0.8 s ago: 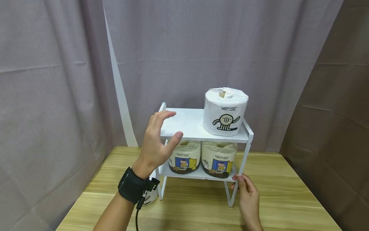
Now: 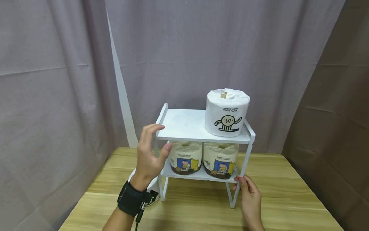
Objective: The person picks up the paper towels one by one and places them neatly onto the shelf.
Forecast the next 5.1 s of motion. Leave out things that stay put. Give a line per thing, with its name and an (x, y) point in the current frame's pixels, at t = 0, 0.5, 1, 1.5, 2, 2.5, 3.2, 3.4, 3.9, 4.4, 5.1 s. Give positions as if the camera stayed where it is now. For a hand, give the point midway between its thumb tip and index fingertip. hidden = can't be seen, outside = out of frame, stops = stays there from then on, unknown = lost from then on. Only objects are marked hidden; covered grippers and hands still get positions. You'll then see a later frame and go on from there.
left hand: (173, 135) (167, 138) (163, 140) (162, 144) (160, 150) (158, 155) (155, 162) (155, 163) (154, 166) (152, 169) (153, 172)

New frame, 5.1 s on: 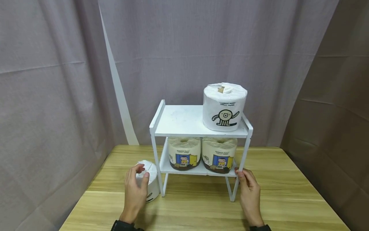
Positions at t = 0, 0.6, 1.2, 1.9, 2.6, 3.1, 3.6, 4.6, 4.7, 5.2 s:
left hand: (153, 169) (155, 171) (156, 175) (155, 179) (155, 180) (155, 180) (155, 181) (154, 179) stops

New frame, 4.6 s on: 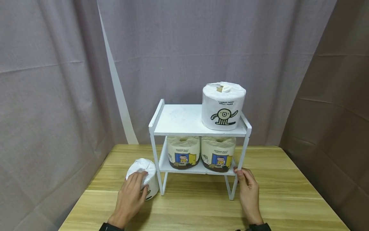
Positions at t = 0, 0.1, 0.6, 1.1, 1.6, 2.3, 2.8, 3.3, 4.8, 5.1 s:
white wrapped paper roll with cartoon print: (142, 179) (143, 179) (141, 178) (139, 176) (138, 175) (136, 171) (135, 169) (134, 167) (131, 155) (129, 153)
left hand: (153, 178) (154, 178) (152, 178) (150, 177) (149, 176) (147, 171) (146, 170) (145, 168) (142, 155) (140, 153)

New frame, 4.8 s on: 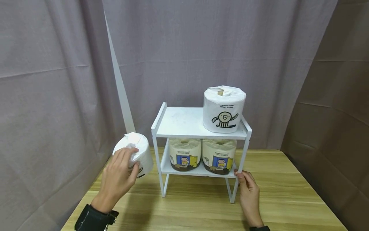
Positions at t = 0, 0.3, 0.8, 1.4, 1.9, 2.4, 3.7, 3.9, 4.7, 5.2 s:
white wrapped paper roll with cartoon print: (133, 156) (132, 154) (130, 151) (129, 148) (127, 144) (128, 140) (124, 127) (123, 125) (119, 116) (120, 112)
left hand: (144, 156) (143, 154) (142, 151) (140, 148) (139, 145) (139, 140) (136, 126) (134, 125) (131, 117) (132, 114)

